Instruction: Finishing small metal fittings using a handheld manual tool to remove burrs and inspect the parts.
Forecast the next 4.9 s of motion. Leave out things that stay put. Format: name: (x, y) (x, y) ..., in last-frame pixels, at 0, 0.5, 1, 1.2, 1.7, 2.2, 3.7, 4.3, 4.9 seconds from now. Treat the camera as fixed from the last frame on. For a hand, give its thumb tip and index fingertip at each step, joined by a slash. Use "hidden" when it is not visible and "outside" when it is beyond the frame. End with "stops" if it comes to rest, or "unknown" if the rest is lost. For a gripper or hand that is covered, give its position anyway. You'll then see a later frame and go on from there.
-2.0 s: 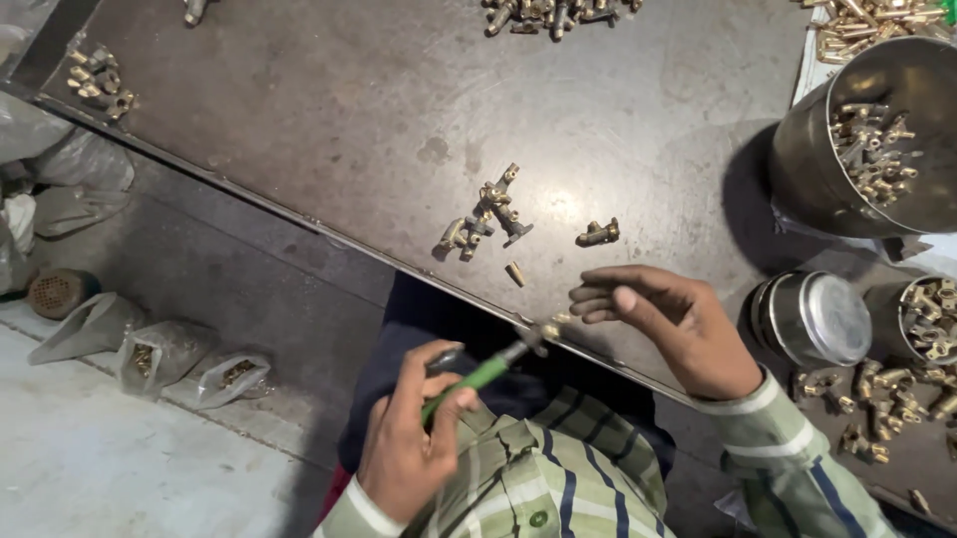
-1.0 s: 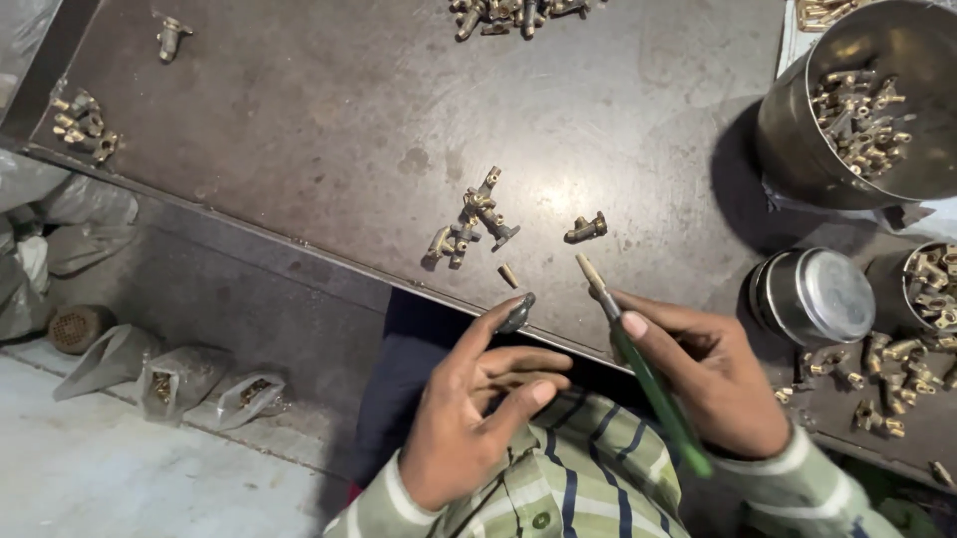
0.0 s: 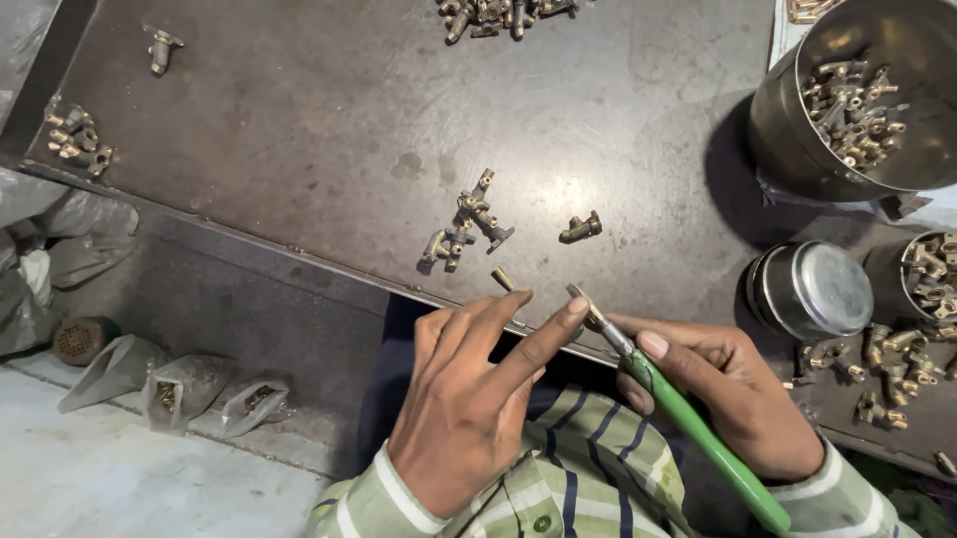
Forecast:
green-handled hand tool: (685, 418) (532, 322) (543, 327) (524, 341) (522, 335) (551, 349) (554, 342) (677, 428) (706, 428)
brass valve fitting: hidden hidden (637, 277) (614, 289) (611, 281) (624, 277) (666, 319) hidden hidden
left hand: (532, 374)/(575, 296) (523, 350)/(491, 296) (505, 351)/(525, 313) (498, 356)/(481, 302) (504, 339)/(495, 300) (531, 368)/(517, 325) (523, 357)/(496, 289) (543, 361)/(556, 270) (523, 357)/(589, 277)
right hand: (651, 343)/(600, 326) (601, 292)/(571, 282) (654, 270)/(623, 245) (648, 272)/(620, 257) (635, 281)/(618, 268) (649, 270)/(630, 260) (666, 291)/(633, 286) (654, 360)/(626, 319) (676, 350)/(622, 326)

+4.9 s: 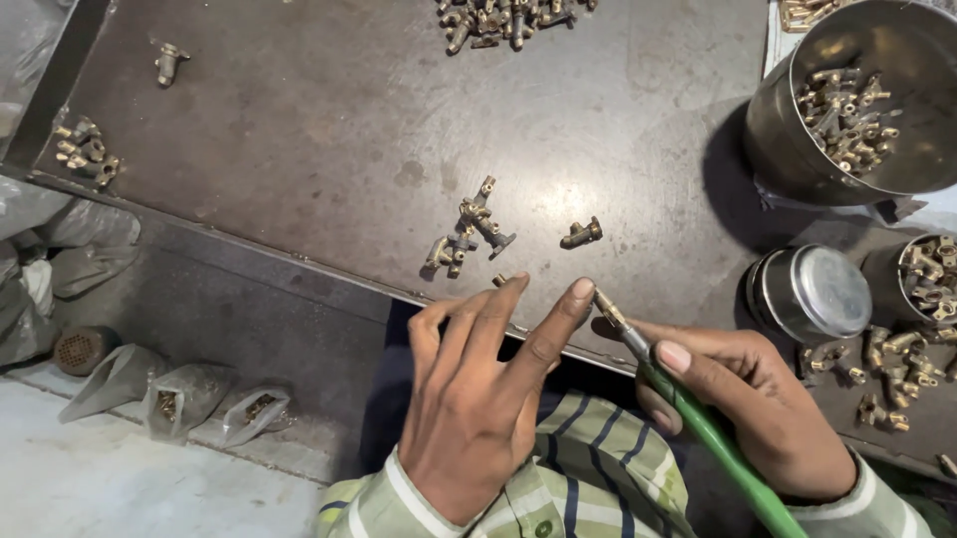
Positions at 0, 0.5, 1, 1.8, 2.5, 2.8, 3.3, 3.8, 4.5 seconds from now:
green-handled hand tool: (703, 430) (578, 322) (567, 330) (551, 337) (531, 325) (530, 338) (521, 335) (555, 353) (553, 347)
brass valve fitting: hidden hidden (661, 250) (641, 260) (625, 263) (621, 275) (623, 269) (641, 266) (681, 234)
left hand: (521, 360)/(583, 281) (589, 381)/(541, 286) (526, 360)/(513, 317) (522, 365)/(511, 320) (491, 358)/(485, 315) (495, 358)/(484, 304) (484, 359)/(482, 306) (522, 361)/(523, 322) (529, 357)/(516, 308)
right hand: (672, 352)/(619, 329) (604, 275)/(580, 252) (683, 237)/(652, 217) (682, 229)/(656, 212) (667, 236)/(633, 248) (663, 265)/(629, 250) (651, 259)/(618, 249) (668, 261)/(645, 246) (720, 230)/(687, 243)

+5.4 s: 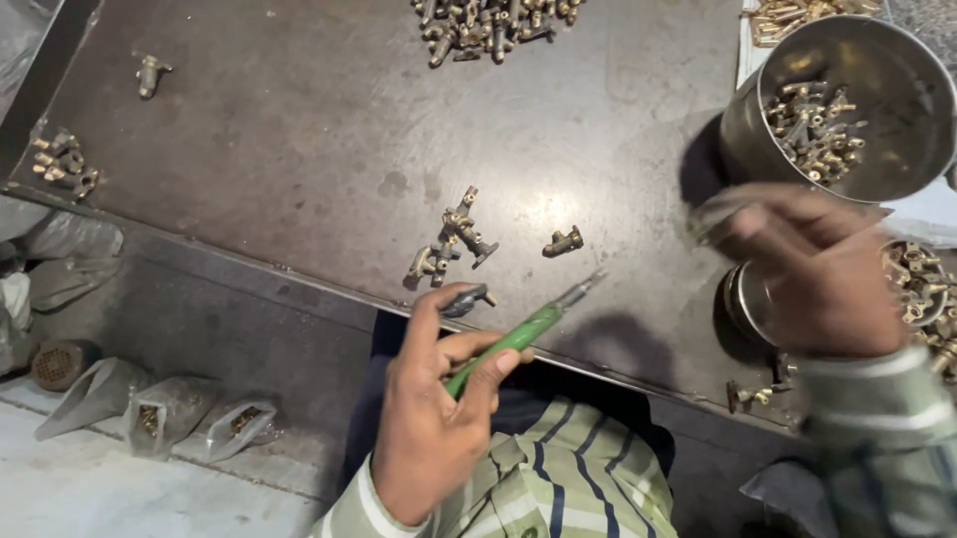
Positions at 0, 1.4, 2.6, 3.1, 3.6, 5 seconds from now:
green-handled hand tool: (517, 339) (514, 324) (503, 378) (658, 405) (685, 453) (550, 345)
brass valve fitting: (477, 245) (558, 278) (602, 296) (632, 340) (667, 390) (619, 297)
left hand: (510, 351)/(477, 285) (482, 380)/(496, 306) (488, 380)/(474, 326) (523, 397)/(504, 306) (487, 380)/(563, 304) (521, 372)/(514, 336)
right hand: (745, 221)/(727, 206) (589, 270)/(584, 254) (635, 250)/(604, 235) (622, 350)/(601, 312) (624, 387)/(602, 346) (648, 275)/(616, 261)

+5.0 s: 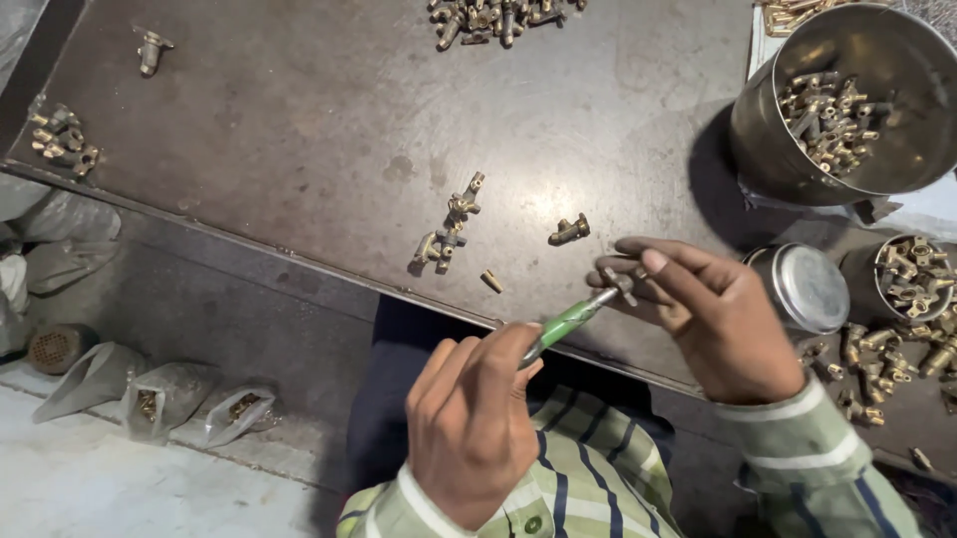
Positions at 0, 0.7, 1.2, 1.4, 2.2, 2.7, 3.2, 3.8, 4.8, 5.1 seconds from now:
green-handled hand tool: (555, 330) (534, 332) (544, 346) (551, 352) (533, 333) (529, 359) (528, 356) (522, 352) (495, 347) (437, 356)
left hand: (524, 358)/(518, 320) (501, 361)/(490, 321) (535, 351)/(513, 314) (527, 365)/(525, 336) (494, 353)/(502, 325) (522, 356)/(510, 316) (528, 372)/(507, 319) (514, 373)/(494, 316) (490, 359)/(458, 309) (428, 374)/(399, 333)
right hand: (654, 263)/(621, 248) (648, 269)/(623, 255) (655, 278)/(634, 269) (650, 277)/(630, 269) (641, 274)/(614, 271) (641, 290)/(626, 277) (645, 293)/(627, 275) (662, 273)/(619, 254) (793, 157)/(789, 150) (511, 225)/(503, 207)

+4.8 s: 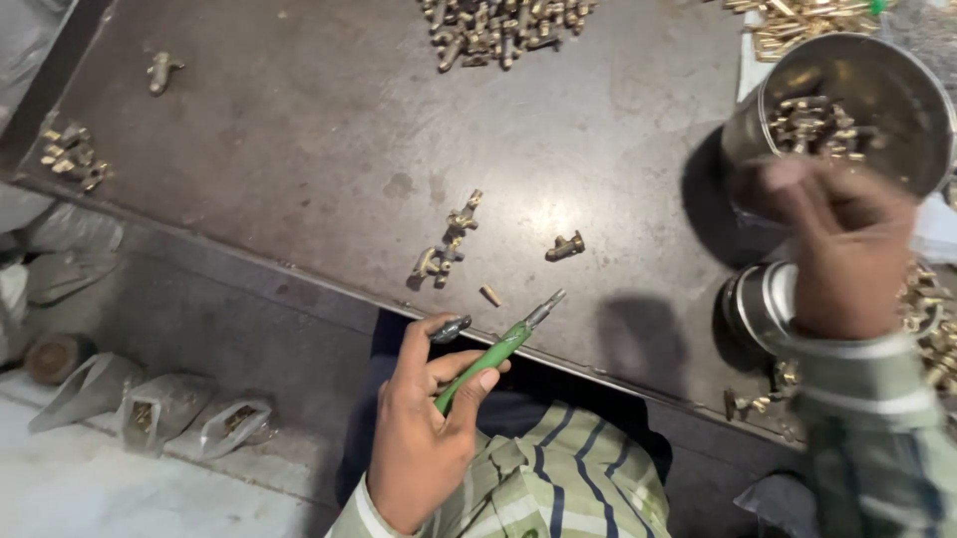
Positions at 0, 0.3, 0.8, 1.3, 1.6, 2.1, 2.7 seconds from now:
green-handled hand tool: (493, 356) (437, 365) (431, 358) (515, 343) (485, 378) (474, 391) (467, 378)
brass valve fitting: (468, 209) (468, 209) (542, 238) (585, 303) (567, 323) (585, 313) (560, 311)
brass valve fitting: (564, 248) (564, 248) (564, 248) (564, 248) (564, 248) (564, 248) (587, 250)
left hand: (488, 367)/(458, 318) (427, 382)/(400, 342) (422, 372)/(391, 330) (494, 384)/(516, 318) (471, 397)/(472, 334) (462, 408)/(446, 361) (465, 388)/(433, 340)
right hand: (781, 175)/(777, 168) (510, 238)/(502, 220) (548, 242)/(540, 227) (598, 307)/(584, 289) (575, 332)/(555, 319) (595, 309)/(583, 287) (592, 261)/(581, 244)

